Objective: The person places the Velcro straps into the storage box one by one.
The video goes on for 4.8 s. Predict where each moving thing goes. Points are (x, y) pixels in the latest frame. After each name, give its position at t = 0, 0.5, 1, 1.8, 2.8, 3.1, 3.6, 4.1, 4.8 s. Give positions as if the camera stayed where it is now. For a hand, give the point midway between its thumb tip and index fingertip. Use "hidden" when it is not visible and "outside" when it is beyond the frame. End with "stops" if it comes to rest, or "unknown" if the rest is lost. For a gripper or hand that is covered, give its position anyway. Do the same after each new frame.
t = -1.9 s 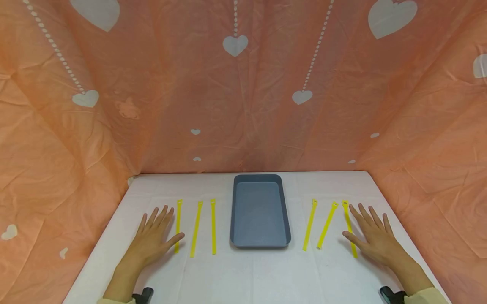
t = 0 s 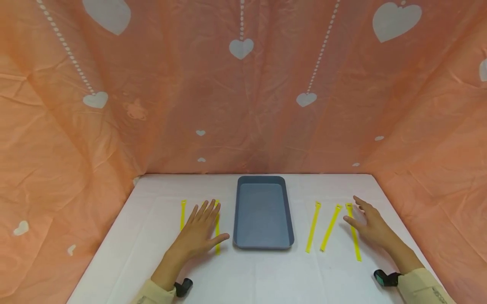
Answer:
yellow Velcro strap: (355, 233) (355, 233) (355, 233) (355, 233) (354, 233) (354, 233) (353, 233) (351, 229) (339, 224)
left hand: (220, 220) (230, 222) (239, 223) (243, 224) unknown
right hand: (346, 208) (348, 208) (348, 209) (349, 210) (349, 210) (351, 210) (349, 208) (340, 204) (330, 199)

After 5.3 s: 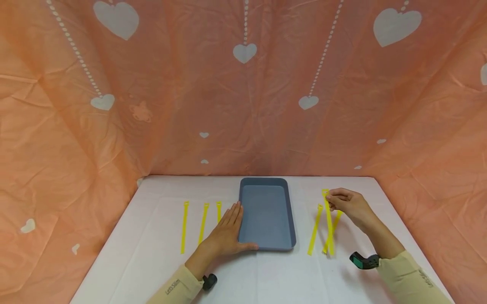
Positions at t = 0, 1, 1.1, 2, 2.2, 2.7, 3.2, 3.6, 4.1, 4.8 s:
yellow Velcro strap: (330, 223) (302, 211) (298, 210) (268, 209) (264, 210) (254, 213) (249, 215) (247, 216) (244, 217) (244, 219)
right hand: (322, 196) (301, 186) (298, 185) (268, 185) (263, 187) (254, 190) (248, 193) (246, 195) (244, 199) (243, 201)

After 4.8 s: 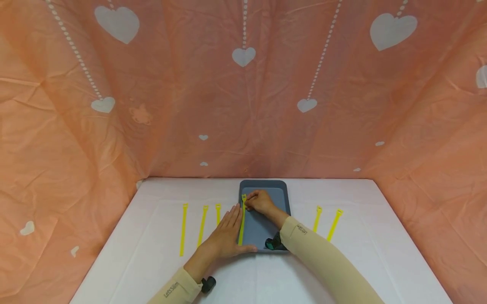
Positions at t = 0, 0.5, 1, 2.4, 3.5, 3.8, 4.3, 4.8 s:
right hand: (242, 202) (243, 202) (245, 203) (273, 201) (315, 206) (326, 208) (339, 209) (342, 211)

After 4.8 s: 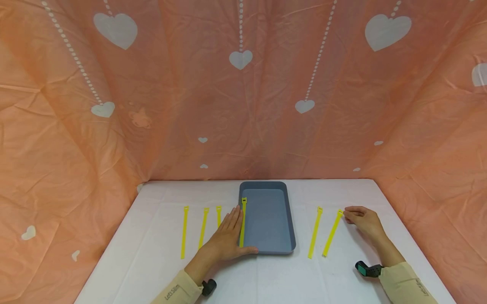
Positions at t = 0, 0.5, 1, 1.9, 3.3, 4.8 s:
yellow Velcro strap: (333, 233) (333, 233) (332, 234) (330, 234) (337, 229) (308, 217)
right hand: (343, 212) (341, 213) (339, 215) (338, 217) (335, 204) (307, 189)

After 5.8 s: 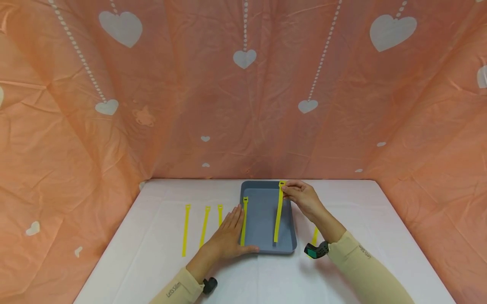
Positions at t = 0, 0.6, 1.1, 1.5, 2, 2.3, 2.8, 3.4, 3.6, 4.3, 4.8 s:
yellow Velcro strap: (279, 212) (263, 215) (258, 217) (255, 218) stops
right hand: (280, 188) (263, 193) (256, 195) (254, 197) (252, 200) stops

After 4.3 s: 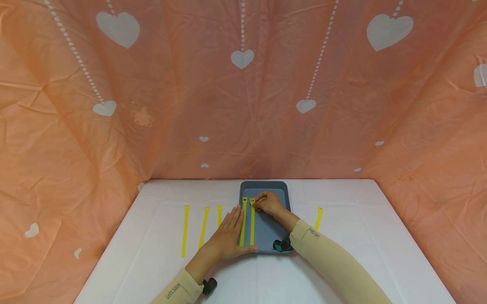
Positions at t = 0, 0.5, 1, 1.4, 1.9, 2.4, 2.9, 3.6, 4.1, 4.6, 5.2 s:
right hand: (251, 204) (251, 204) (252, 204) (252, 207) (255, 206) (263, 204) (275, 202) (297, 203) (313, 204) (321, 206) (322, 210)

